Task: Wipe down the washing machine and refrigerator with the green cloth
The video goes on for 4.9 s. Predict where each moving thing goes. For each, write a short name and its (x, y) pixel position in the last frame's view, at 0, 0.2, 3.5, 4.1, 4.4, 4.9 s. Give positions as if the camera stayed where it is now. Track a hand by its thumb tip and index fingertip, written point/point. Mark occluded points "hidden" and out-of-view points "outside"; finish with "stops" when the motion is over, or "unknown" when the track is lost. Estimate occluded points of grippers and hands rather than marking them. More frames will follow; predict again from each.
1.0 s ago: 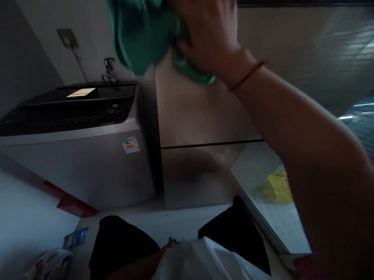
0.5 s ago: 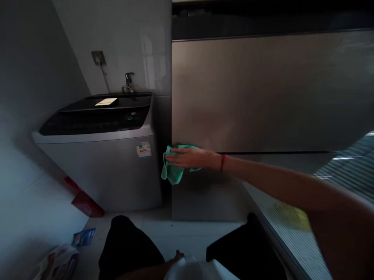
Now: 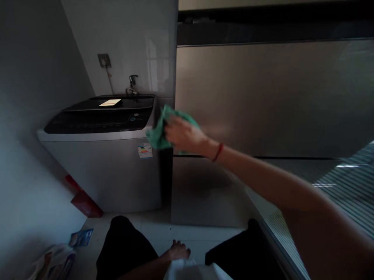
green cloth: (167, 128) (177, 174) (247, 190) (271, 175) (246, 182) (276, 179)
refrigerator bottom door: (219, 193) (219, 193) hidden hidden hidden (265, 218)
right hand: (170, 138)/(167, 136) (173, 175)/(169, 177) (257, 206)/(252, 196) (269, 191)/(261, 184) (255, 201)/(242, 188) (278, 181)/(265, 179)

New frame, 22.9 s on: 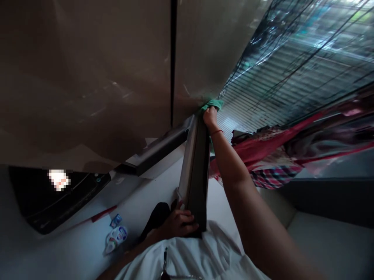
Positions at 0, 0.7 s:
green cloth: (213, 105) (198, 191)
wide refrigerator middle door: (198, 167) (200, 157)
left hand: (193, 226)/(196, 225) (203, 244)/(187, 203)
right hand: (202, 105)/(203, 107) (201, 207)/(191, 192)

